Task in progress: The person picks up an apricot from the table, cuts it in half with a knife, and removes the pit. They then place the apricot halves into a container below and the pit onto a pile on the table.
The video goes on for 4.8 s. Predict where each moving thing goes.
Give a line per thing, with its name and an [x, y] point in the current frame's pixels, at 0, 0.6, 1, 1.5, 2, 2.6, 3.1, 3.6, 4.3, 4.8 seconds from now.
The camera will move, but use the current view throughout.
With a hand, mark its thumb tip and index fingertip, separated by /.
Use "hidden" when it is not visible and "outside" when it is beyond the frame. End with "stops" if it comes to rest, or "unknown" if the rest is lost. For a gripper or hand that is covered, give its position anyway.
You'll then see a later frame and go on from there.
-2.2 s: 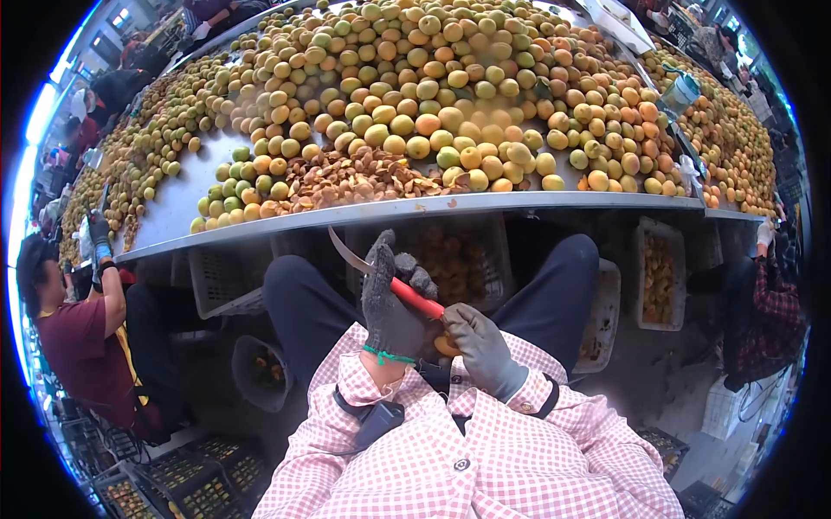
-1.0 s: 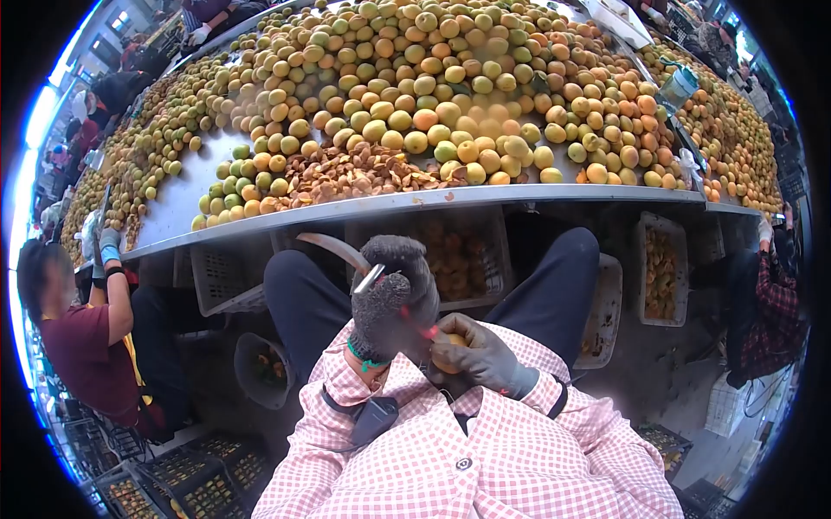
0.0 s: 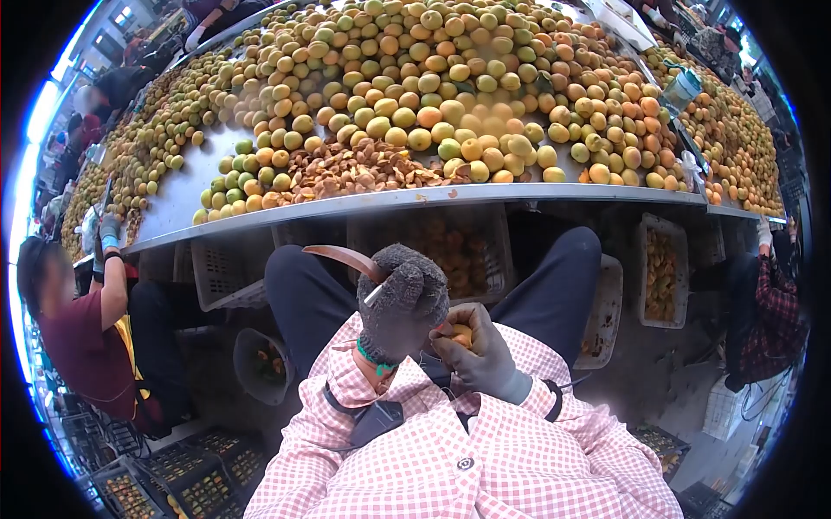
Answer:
red-handled curved knife: [387, 282] [371, 282] [384, 280] [381, 267] [391, 272] [401, 259] [323, 266] [279, 287] [263, 275] [274, 261]
orange apricot half: [458, 337] [458, 334] [468, 328] [465, 324] [475, 347] [473, 324] [457, 294] hidden hidden hidden
brown apricot pit: hidden hidden hidden hidden hidden [470, 322] [464, 266] [392, 185] hidden hidden
left hand: [408, 271]/[417, 276] [379, 265]/[391, 278] [395, 262]/[404, 269] [406, 266]/[423, 266] [400, 275]/[416, 277] [401, 224]/[428, 247] [299, 225]/[319, 241] [259, 260]/[268, 262] [257, 263]/[269, 262] [272, 253]/[285, 257]
right hand: [437, 347]/[442, 322] [444, 344]/[441, 314] [447, 337]/[451, 310] [449, 336]/[443, 314] [440, 356]/[445, 315] [463, 337]/[457, 307] [478, 252]/[444, 267] [397, 185]/[380, 201] [416, 269]/[415, 245] [391, 273]/[391, 252]

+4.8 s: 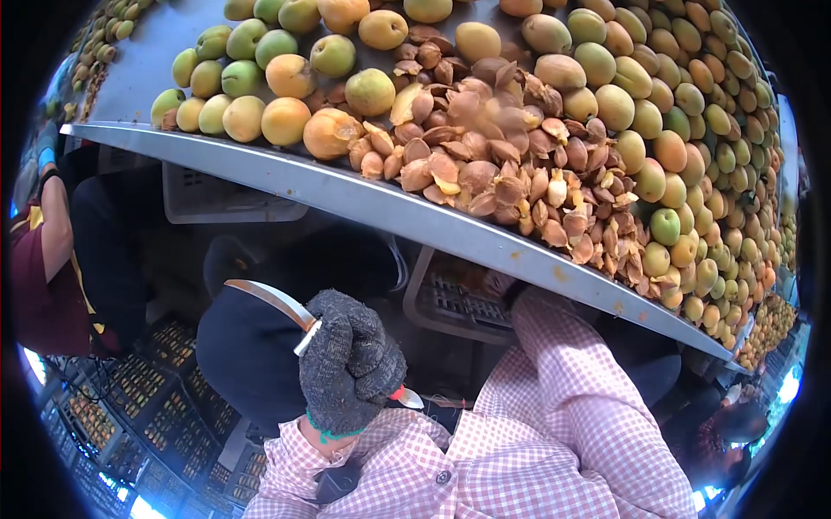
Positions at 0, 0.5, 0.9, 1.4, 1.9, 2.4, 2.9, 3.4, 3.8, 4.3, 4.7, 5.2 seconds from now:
red-handled curved knife: [335, 345] [363, 393] [415, 422] outside [359, 419] [395, 335] [434, 416] [452, 429] [489, 450] [534, 398] [578, 350] [583, 337]
yellow-green apricot piece: hidden hidden hidden hidden hidden hidden [499, 326] [585, 475] [597, 453] [685, 381] [732, 320] hidden
left hand: [330, 322]/[358, 330] [369, 368]/[390, 371] [428, 391]/[446, 395] outside [295, 393]/[356, 391] [356, 278]/[399, 283] [414, 391]/[466, 373] [474, 401]/[509, 395] [527, 427]/[546, 421] [573, 362]/[584, 363] [619, 293]/[626, 303] [612, 297]/[613, 295]
right hand: [451, 238]/[460, 208] [495, 288]/[506, 262] [459, 321]/[462, 304] [506, 446]/[507, 412] [486, 267]/[477, 253] [449, 224]/[426, 221] [531, 314]/[498, 295] [582, 482]/[601, 462] [597, 456]/[633, 425] [644, 395]/[657, 378] [723, 346]/[728, 324] [693, 229]/[709, 191]

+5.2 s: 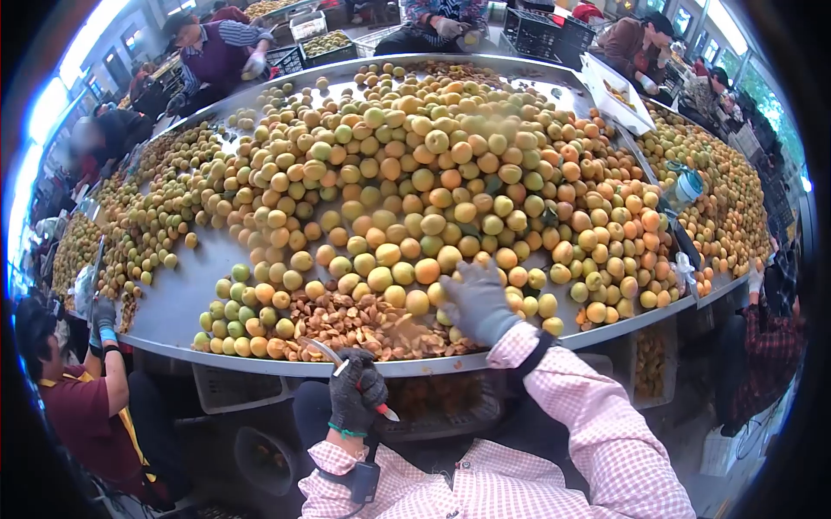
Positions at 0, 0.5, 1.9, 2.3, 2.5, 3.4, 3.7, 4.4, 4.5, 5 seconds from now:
red-handled curved knife: [356, 378] [356, 381] [448, 469] [455, 473] [457, 471] [441, 449] [456, 481] [456, 482] [455, 480] [456, 462]
yellow-orange apricot: hidden hidden [491, 462] [484, 475] [484, 471] [529, 446] [523, 466] [515, 478] [509, 480] [519, 464]
left hand: [354, 359]/[364, 359] [363, 362]/[372, 363] [464, 479]/[460, 458] [466, 480]/[461, 460] [466, 476]/[462, 457] [465, 466]/[463, 431] [479, 483]/[478, 464] [465, 485]/[472, 465] [467, 481]/[468, 462] [472, 463]/[467, 449]
right hand: [449, 299]/[450, 270] [433, 280]/[431, 259] [469, 481]/[479, 448] [461, 495]/[467, 473] [460, 490]/[470, 466] [521, 458]/[518, 425] [517, 486]/[515, 446] [499, 500]/[503, 472] [494, 500]/[498, 471] [526, 469]/[513, 440]

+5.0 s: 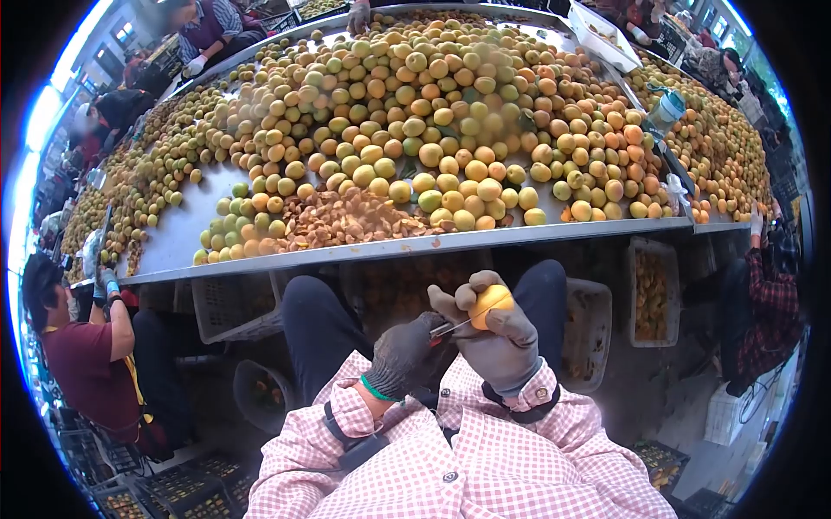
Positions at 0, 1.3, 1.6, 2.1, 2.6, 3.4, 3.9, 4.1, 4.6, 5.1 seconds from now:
red-handled curved knife: [432, 339] [427, 345] [434, 332] [433, 320] [424, 329] [427, 342] [426, 353] [419, 356] [387, 303] [394, 306]
yellow-orange apricot: [491, 308] [476, 320] [475, 314] [470, 296] [464, 292] [457, 342] [454, 350] [447, 353] [467, 312] hidden
left hand: [450, 341]/[443, 323] [442, 345]/[438, 327] [446, 336]/[441, 315] [439, 323]/[433, 312] [433, 328]/[426, 319] [466, 370]/[446, 305] [469, 378]/[458, 322] [466, 371]/[458, 317] [401, 296]/[421, 282] [422, 337]/[419, 311]
right hand: [499, 314]/[481, 276] [445, 340]/[467, 297] [446, 329]/[470, 291] [475, 298]/[458, 270] [488, 285]/[458, 270] [433, 356]/[443, 332] [438, 351]/[443, 328] [444, 341]/[450, 324] [489, 279]/[458, 294] [419, 334]/[420, 284]

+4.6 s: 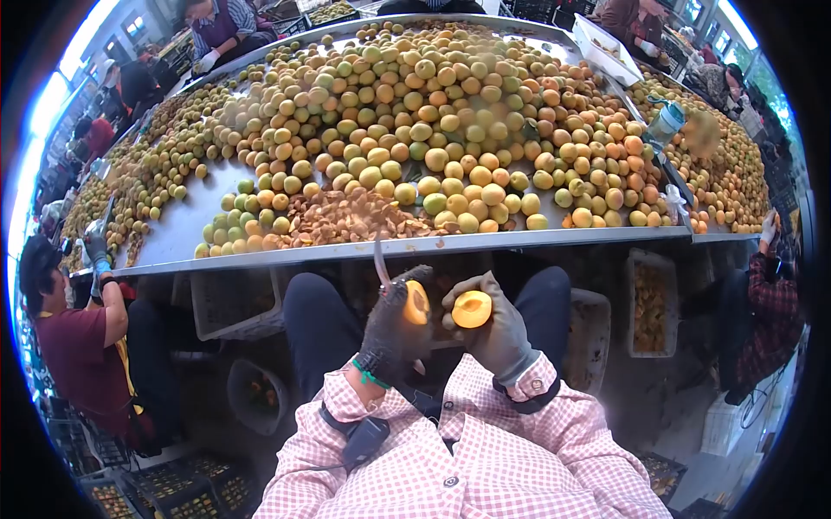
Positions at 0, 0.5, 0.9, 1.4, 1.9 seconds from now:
red-handled curved knife: [391, 298] [397, 303] [387, 302] [424, 329] [434, 342]
apricot half with pit: [415, 302] [420, 319] [442, 339] [461, 362] [467, 371]
left hand: [406, 291]/[425, 278] [424, 335]/[423, 308] [396, 292]/[408, 294] [450, 337]/[440, 287] [463, 367]/[453, 295]
right hand: [493, 277]/[462, 290] [423, 329]/[426, 279] [442, 337]/[444, 316] [457, 330]/[436, 325] [456, 336]/[434, 332]

